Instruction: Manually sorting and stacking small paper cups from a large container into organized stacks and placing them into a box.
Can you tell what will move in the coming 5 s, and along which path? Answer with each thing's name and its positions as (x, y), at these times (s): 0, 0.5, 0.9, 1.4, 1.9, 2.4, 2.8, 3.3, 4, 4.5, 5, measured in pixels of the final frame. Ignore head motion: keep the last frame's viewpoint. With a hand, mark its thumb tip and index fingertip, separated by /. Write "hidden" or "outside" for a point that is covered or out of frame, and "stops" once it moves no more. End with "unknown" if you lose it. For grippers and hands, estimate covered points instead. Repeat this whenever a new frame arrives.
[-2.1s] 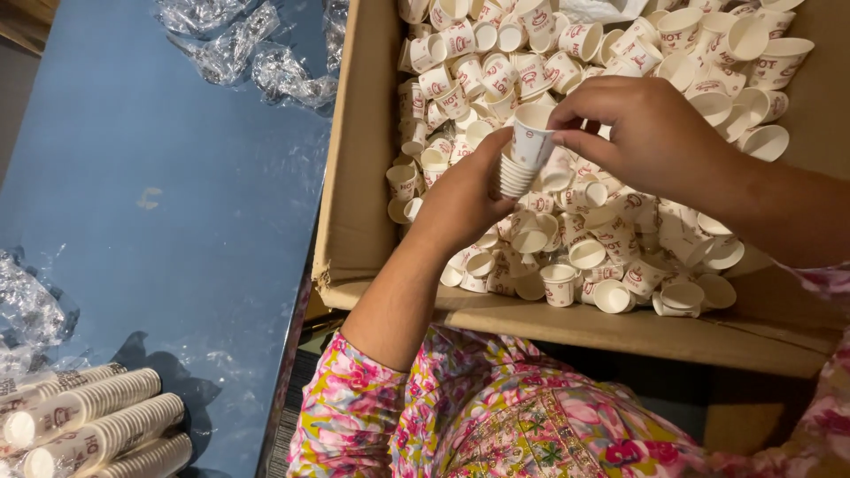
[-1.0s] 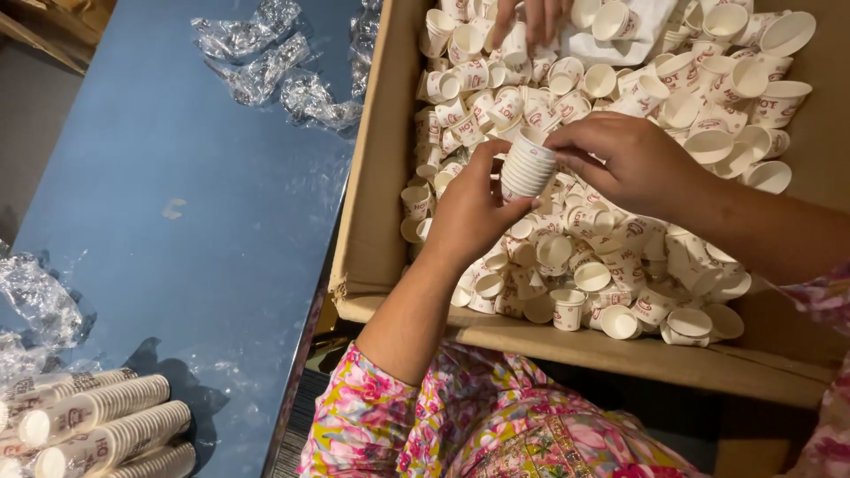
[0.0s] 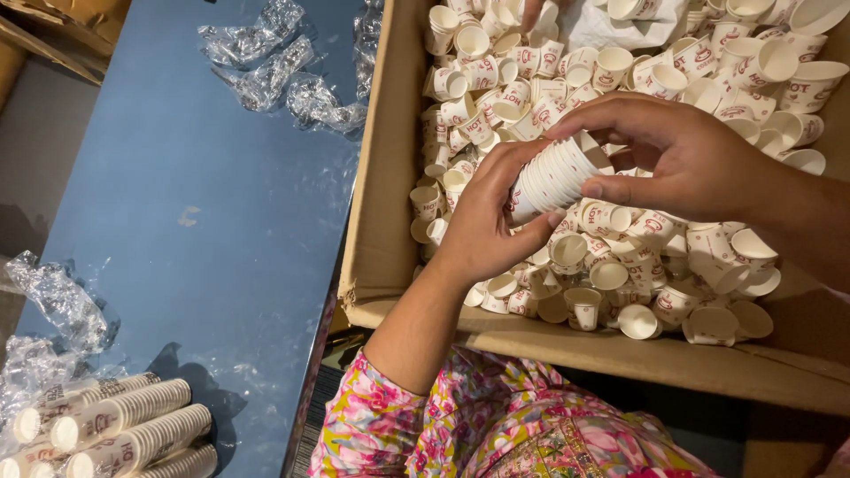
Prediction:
stack of nested paper cups: (555, 175) (553, 181) (554, 183) (547, 186) (547, 187) (546, 189) (544, 192) (509, 167) (516, 172) (524, 190) (529, 187)
left hand: (555, 217)/(551, 145) (542, 218)/(548, 152) (554, 220)/(549, 155) (555, 215)/(542, 154) (560, 215)/(545, 155) (561, 217)/(545, 160) (567, 217)/(544, 159) (541, 166)/(503, 143) (545, 181)/(507, 151) (556, 215)/(526, 167) (550, 202)/(519, 160)
right hand: (596, 190)/(562, 136) (588, 206)/(557, 150) (587, 204)/(558, 147) (593, 200)/(553, 151) (592, 205)/(554, 153) (586, 210)/(550, 158) (580, 219)/(544, 164) (568, 215)/(560, 207) (564, 183)/(566, 172) (560, 163)/(556, 156) (565, 221)/(542, 205)

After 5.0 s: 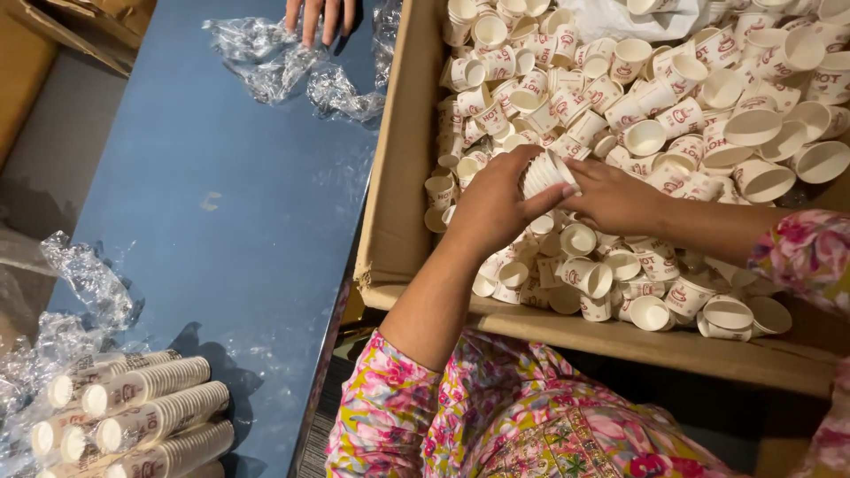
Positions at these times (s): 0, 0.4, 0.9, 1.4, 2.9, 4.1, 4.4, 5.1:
stack of nested paper cups: (547, 178) (545, 201) (479, 231) (470, 224) (471, 223) (453, 213) (460, 222) (474, 218)
small printed paper cup: hidden hidden hidden (522, 172) (483, 208) hidden hidden hidden
left hand: (569, 192)/(538, 152) (560, 226)/(543, 171) (498, 257)/(470, 190) (485, 242)/(465, 190) (486, 245)/(462, 186) (467, 237)/(435, 178) (471, 244)/(448, 195) (485, 241)/(457, 189)
right hand: (580, 217)/(557, 201) (551, 178)/(550, 170) (483, 227)/(455, 178) (532, 164)/(528, 152) (491, 198)/(483, 188) (493, 220)/(473, 202) (496, 211)/(479, 186) (500, 185)/(499, 179)

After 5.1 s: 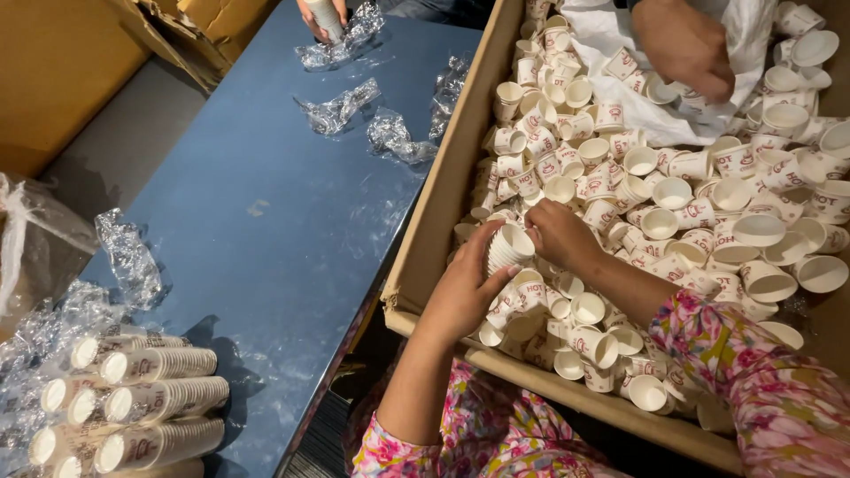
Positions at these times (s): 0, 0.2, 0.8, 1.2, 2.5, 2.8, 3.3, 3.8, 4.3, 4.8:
stack of nested paper cups: (510, 248) (512, 249) (518, 250) (516, 247) (519, 246) (508, 236) (494, 232) (489, 238) (483, 227) (505, 245)
small printed paper cup: hidden hidden hidden hidden (533, 234) (518, 222) (504, 215) hidden hidden hidden
left hand: (517, 270)/(499, 221) (520, 269)/(503, 219) (525, 278)/(512, 220) (519, 271)/(508, 219) (519, 274)/(506, 214) (513, 264)/(489, 208) (502, 255)/(475, 216) (514, 266)/(470, 219) (497, 254)/(469, 220) (519, 272)/(491, 231)
right hand: (530, 230)/(530, 225) (535, 232)/(535, 227) (523, 234)/(521, 213) (526, 275)/(535, 242) (539, 218)/(536, 208) (543, 193)/(528, 188) (528, 213)/(530, 208) (531, 230)/(518, 219) (558, 233)/(552, 218) (543, 206)/(540, 195)

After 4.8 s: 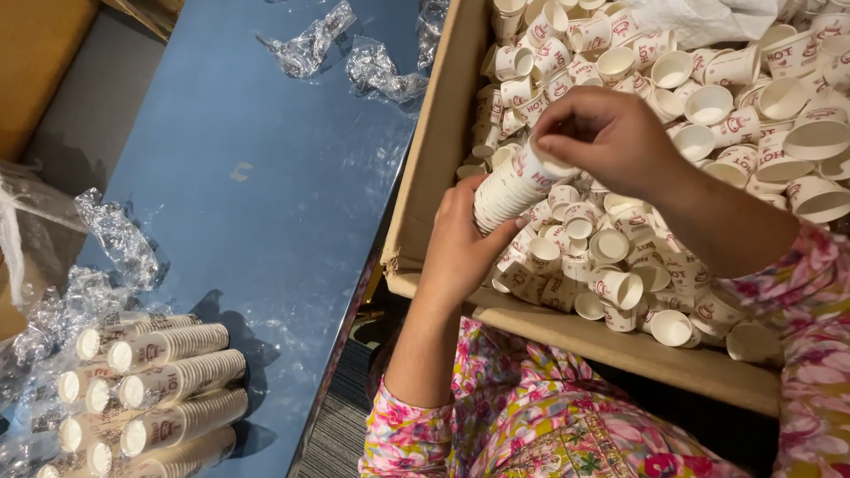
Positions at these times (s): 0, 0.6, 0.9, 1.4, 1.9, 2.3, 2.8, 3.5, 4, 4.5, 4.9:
stack of nested paper cups: (503, 194) (505, 189) (500, 187) (500, 170) (511, 155) (514, 152) (510, 160) (511, 161) (507, 167) (508, 175) (526, 171)
small printed paper cup: (543, 163) (521, 169) (516, 165) hidden hidden hidden hidden hidden hidden hidden hidden
small printed paper cup: (564, 120) (564, 118) (546, 100) (519, 127) hidden hidden hidden hidden hidden hidden hidden
left hand: (522, 223)/(487, 180) (519, 222)/(485, 182) (514, 216)/(475, 177) (507, 205)/(468, 173) (505, 211)/(485, 166) (500, 214)/(483, 161) (501, 217)/(480, 170) (504, 218)/(481, 168) (495, 223)/(478, 172) (488, 231)/(466, 162) (440, 209)/(405, 159)
right hand: (543, 144)/(538, 132) (574, 136)/(562, 116) (561, 113)/(563, 100) (545, 146)/(532, 130) (522, 192)/(534, 90) (524, 189)/(550, 90) (521, 206)/(540, 103) (522, 209)/(546, 107) (521, 217)/(541, 114) (512, 243)/(533, 129) (523, 228)/(561, 114)

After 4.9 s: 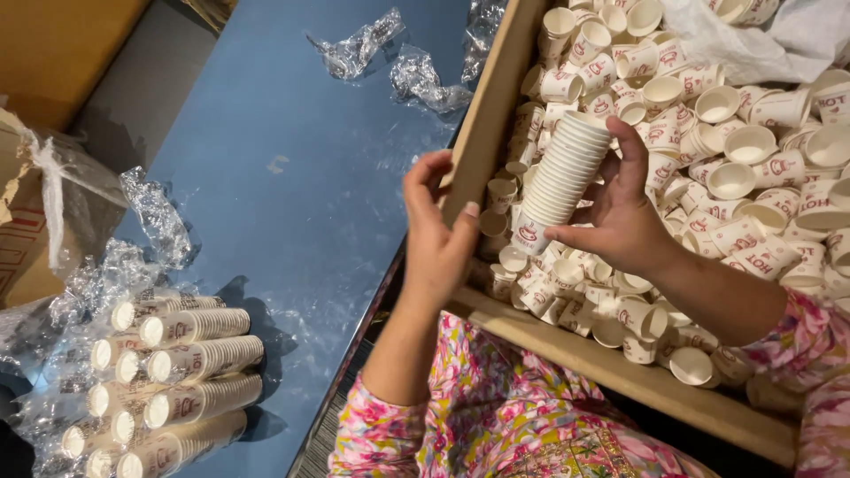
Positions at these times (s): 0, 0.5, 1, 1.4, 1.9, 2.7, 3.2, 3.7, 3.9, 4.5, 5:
stack of nested paper cups: (560, 179) (576, 172) (574, 175) (593, 143) (588, 131) (569, 146) (578, 164) (566, 208) (567, 213) (563, 213) (558, 205)
clear plastic sleeve: (426, 81) (411, 81) (454, 156) (475, 179) (503, 206) (505, 227) (502, 230) (496, 252) (500, 243) (502, 248) (501, 252)
left hand: (470, 209)/(441, 156) (419, 136)/(417, 109) (490, 208)/(426, 144) (475, 209)/(432, 171) (494, 222)/(495, 185) (506, 227)/(503, 192) (533, 239)/(504, 195) (539, 267)/(520, 214) (542, 267)/(520, 210) (536, 266)/(521, 205) (545, 264)/(516, 203)
right hand: (550, 236)/(604, 126) (567, 220)/(628, 116) (580, 249)/(644, 72) (597, 214)/(666, 51) (564, 195)/(698, 96) (549, 206)/(653, 85) (553, 226)/(677, 133) (580, 243)/(612, 192) (566, 244)/(603, 201) (566, 246)/(597, 159) (555, 252)/(583, 151)

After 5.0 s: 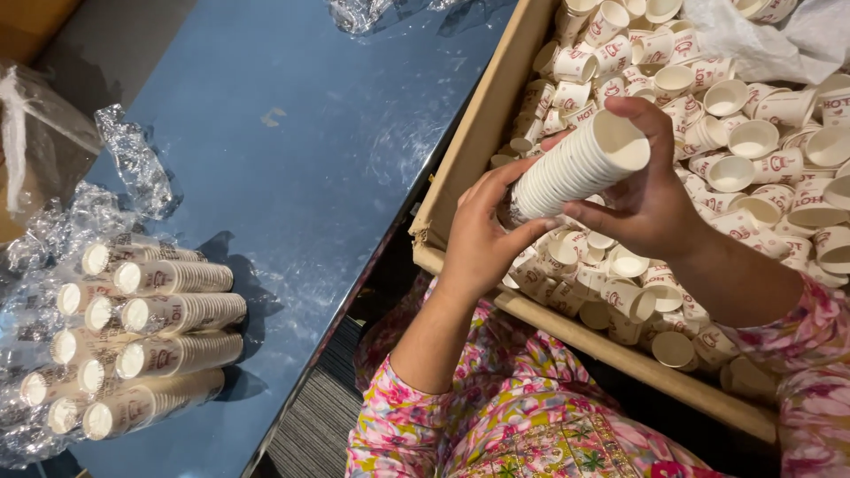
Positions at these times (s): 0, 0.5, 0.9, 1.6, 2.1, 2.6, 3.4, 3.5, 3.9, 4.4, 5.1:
stack of nested paper cups: (578, 167) (596, 153) (590, 168) (548, 197) (533, 208) (545, 223) (557, 216) (546, 214) (560, 203) (539, 223) (537, 211)
clear plastic sleeve: (518, 208) (533, 203) (533, 210) (538, 222) (530, 226) (541, 227) (548, 205) (544, 203) (551, 189) (547, 204) (539, 201)
left hand: (555, 229)/(533, 164) (578, 243)/(526, 153) (564, 229)/(534, 173) (553, 237)/(534, 176) (560, 238)/(535, 177) (561, 246)/(552, 156) (535, 207)/(526, 197) (526, 200)/(519, 192) (525, 198)/(516, 180) (576, 264)/(549, 176) (546, 229)/(536, 180)
right hand: (569, 216)/(613, 109) (601, 185)/(650, 81) (586, 207)/(645, 98) (558, 240)/(552, 156) (551, 210)/(531, 179) (542, 229)/(532, 158) (562, 188)/(547, 185) (565, 180)/(547, 182) (573, 169)/(574, 163) (567, 187)/(557, 169) (562, 199)/(559, 179)

